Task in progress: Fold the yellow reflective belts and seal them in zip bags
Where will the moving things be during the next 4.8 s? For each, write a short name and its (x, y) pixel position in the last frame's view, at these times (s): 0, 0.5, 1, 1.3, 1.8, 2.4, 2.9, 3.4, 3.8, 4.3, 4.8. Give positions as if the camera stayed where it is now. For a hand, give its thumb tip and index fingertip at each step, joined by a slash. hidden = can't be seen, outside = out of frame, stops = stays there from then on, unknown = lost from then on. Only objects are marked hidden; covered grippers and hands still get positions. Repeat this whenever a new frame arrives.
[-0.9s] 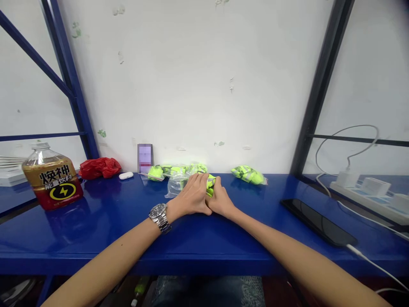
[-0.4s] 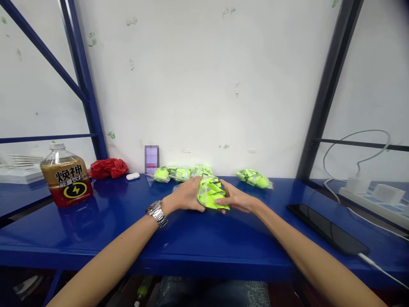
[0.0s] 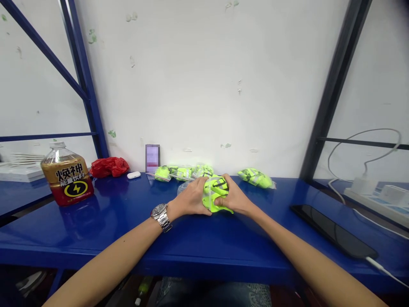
yellow reflective belt: (215, 194) (215, 195) (212, 185) (209, 187) (216, 194) (216, 194) (216, 207) (220, 209) (220, 206) (215, 187) (211, 181)
clear zip bag: (197, 189) (205, 197) (205, 185) (203, 185) (210, 197) (213, 198) (215, 204) (218, 206) (219, 205) (216, 185) (211, 181)
left hand: (211, 213)/(213, 181) (215, 212)/(222, 190) (211, 196)/(209, 172) (210, 199)/(208, 172) (217, 209)/(219, 182) (219, 211)/(223, 186) (221, 215)/(225, 187) (229, 215)/(229, 193) (227, 210)/(228, 191) (222, 191)/(218, 170) (224, 188)/(210, 161)
right hand: (214, 205)/(216, 182) (213, 201)/(219, 192) (213, 191)/(218, 189) (220, 199)/(216, 196) (214, 202)/(214, 174) (213, 205)/(210, 185) (211, 199)/(211, 194) (215, 192)/(221, 195) (216, 190)/(221, 193) (222, 181)/(225, 176) (229, 187)/(223, 184)

